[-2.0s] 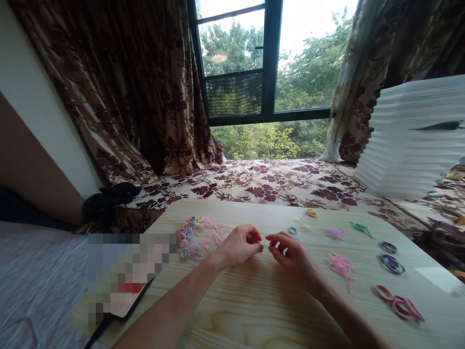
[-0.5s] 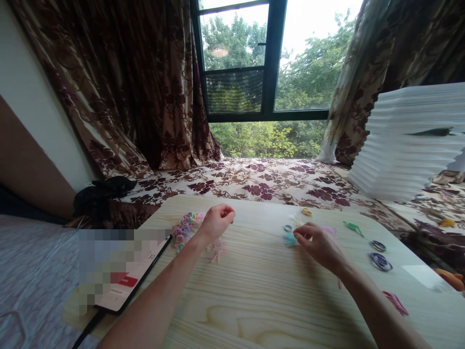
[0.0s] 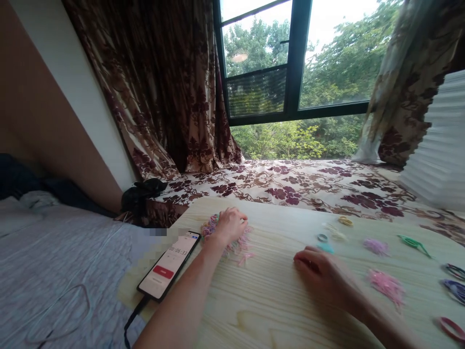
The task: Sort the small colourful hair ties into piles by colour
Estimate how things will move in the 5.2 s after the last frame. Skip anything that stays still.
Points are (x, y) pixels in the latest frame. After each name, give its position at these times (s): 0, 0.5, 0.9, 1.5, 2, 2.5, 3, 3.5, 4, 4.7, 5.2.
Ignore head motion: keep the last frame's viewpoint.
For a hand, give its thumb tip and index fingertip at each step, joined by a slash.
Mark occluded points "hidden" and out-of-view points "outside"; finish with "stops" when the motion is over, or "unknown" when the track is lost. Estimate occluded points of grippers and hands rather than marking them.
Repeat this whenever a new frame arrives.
small pale yellow hair tie: hidden (249, 232) (269, 238) (289, 249) (295, 248) (330, 232) (345, 236) (337, 229) hidden hidden hidden
left hand: (245, 222)/(247, 221) (249, 229)/(252, 231) (268, 233)/(269, 235) (287, 249)/(289, 249) (288, 247)/(289, 246) (286, 244)/(286, 244) (286, 246)/(287, 246) (285, 244)/(285, 244) (286, 245)/(286, 244) (289, 249)/(290, 252) (295, 252)/(295, 258)
right hand: (297, 259)/(294, 268) (297, 258)/(294, 266) (296, 256)/(292, 261) (294, 250)/(292, 254) (297, 247)/(293, 251) (333, 232)/(328, 235) (348, 234)/(344, 237) (349, 241)/(335, 240) (334, 240)/(323, 236) (292, 251)/(292, 255) (297, 249)/(297, 259)

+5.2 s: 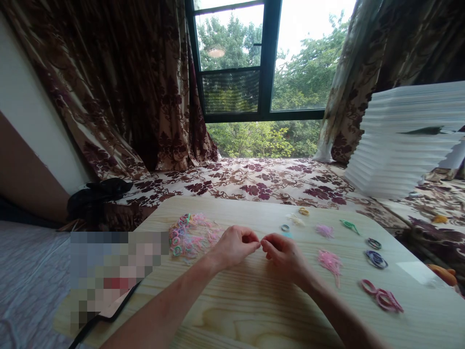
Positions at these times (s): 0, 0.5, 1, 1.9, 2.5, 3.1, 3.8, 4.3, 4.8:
small pink hair tie: (261, 243) (261, 243) (260, 243) (266, 237) (333, 251) (331, 260) hidden hidden hidden
left hand: (260, 243)/(260, 248) (261, 242)/(261, 245) (258, 242)/(259, 242) (251, 239)/(256, 238) (253, 243)/(255, 242) (252, 243)/(254, 243) (256, 245)/(258, 240) stops
right hand: (262, 240)/(263, 249) (262, 240)/(264, 251) (260, 243)/(261, 252) (266, 233)/(266, 242) (332, 250)/(338, 260) (327, 234)/(330, 244) (262, 244)/(259, 240) (264, 244)/(258, 242) (263, 244)/(256, 245)

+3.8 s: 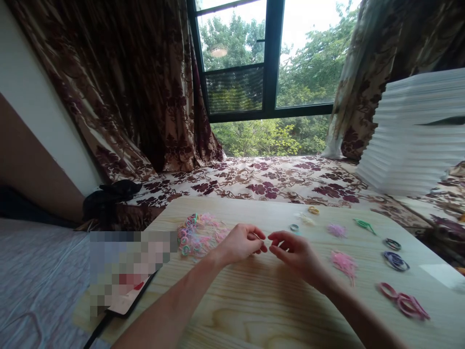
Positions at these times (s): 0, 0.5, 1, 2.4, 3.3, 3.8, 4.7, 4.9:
small pale yellow hair tie: (266, 243) (267, 243) (267, 243) (313, 215) hidden hidden hidden hidden
small lilac hair tie: hidden hidden hidden hidden hidden hidden (227, 225) (244, 231)
left hand: (264, 246)/(266, 240) (265, 246)/(266, 240) (265, 246)/(267, 242) (255, 229)/(256, 227) (217, 212)/(221, 213) (221, 221)/(224, 223) (226, 218)/(228, 219) (242, 226)/(245, 228)
right hand: (270, 244)/(267, 240) (272, 244)/(266, 243) (271, 245)/(265, 245) (315, 215)/(312, 218) (264, 240)/(261, 245) (263, 249)/(259, 254) (265, 249)/(261, 254) (266, 247)/(259, 249)

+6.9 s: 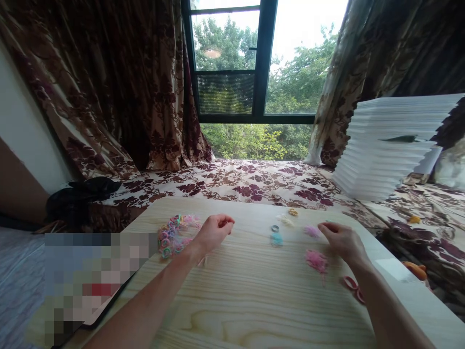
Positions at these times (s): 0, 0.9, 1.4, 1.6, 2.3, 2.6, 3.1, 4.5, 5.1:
small pink hair tie: hidden hidden hidden hidden (208, 249) (214, 236) (238, 239) (244, 247) (248, 247)
left hand: (233, 224)/(235, 225) (210, 213)/(212, 216) (205, 222)/(209, 222) (211, 228)/(213, 229) (207, 251)/(206, 251) (210, 236)/(212, 237) (239, 241)/(238, 235) (244, 247)/(241, 254) (242, 245)/(241, 253)
right hand: (319, 225)/(316, 226) (290, 218)/(287, 221) (250, 243)/(251, 250) (251, 244)/(250, 249) (251, 243)/(250, 249) (251, 243)/(250, 249) (251, 240)/(247, 243) (250, 242)/(247, 248) (249, 246)/(245, 250)

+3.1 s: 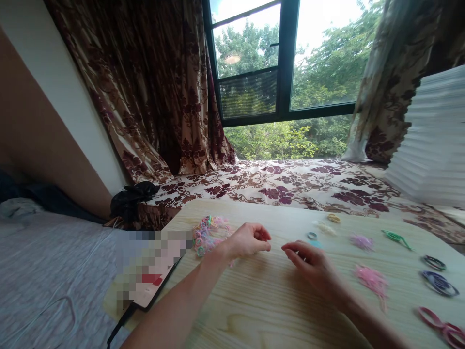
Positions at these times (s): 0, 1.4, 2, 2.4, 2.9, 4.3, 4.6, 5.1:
small pink hair tie: (270, 245) (278, 254) (281, 255) (282, 253) (288, 255) (378, 279) hidden hidden
left hand: (272, 248)/(270, 241) (278, 255)/(275, 262) (275, 252)/(275, 261) (271, 252)/(271, 261) (271, 249)/(270, 257) (272, 254)/(269, 262) (263, 244)/(260, 249) (231, 238)/(234, 242)
right hand: (285, 248)/(280, 251) (284, 250)/(281, 256) (283, 254)/(279, 258) (284, 250)/(281, 259) (289, 253)/(289, 263) (384, 266)/(411, 291) (377, 249)/(375, 263) (274, 252)/(279, 268)

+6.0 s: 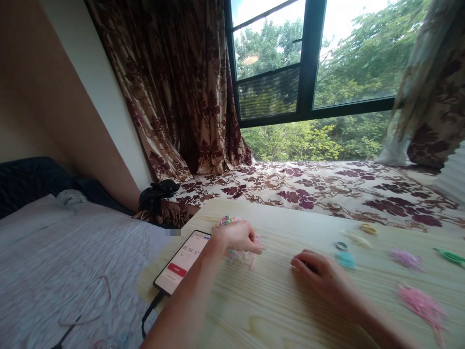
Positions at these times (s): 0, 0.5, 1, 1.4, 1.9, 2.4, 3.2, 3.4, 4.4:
small pale yellow hair tie: hidden hidden (286, 255) (291, 257) (293, 257) (295, 256) (303, 249) (317, 239) (365, 240)
left hand: (261, 252)/(251, 251) (250, 258)/(253, 262) (285, 254)/(286, 254) (289, 260)/(291, 257) (290, 260)/(292, 260) (290, 260)/(293, 259) (294, 259)/(295, 253) stops
right hand: (292, 258)/(295, 272) (292, 259)/(295, 272) (297, 253)/(292, 256) (298, 255)/(293, 256) (296, 255)/(295, 260) (297, 255)/(295, 260) (303, 247)/(302, 253) (319, 236)/(316, 241) (376, 231)/(370, 230)

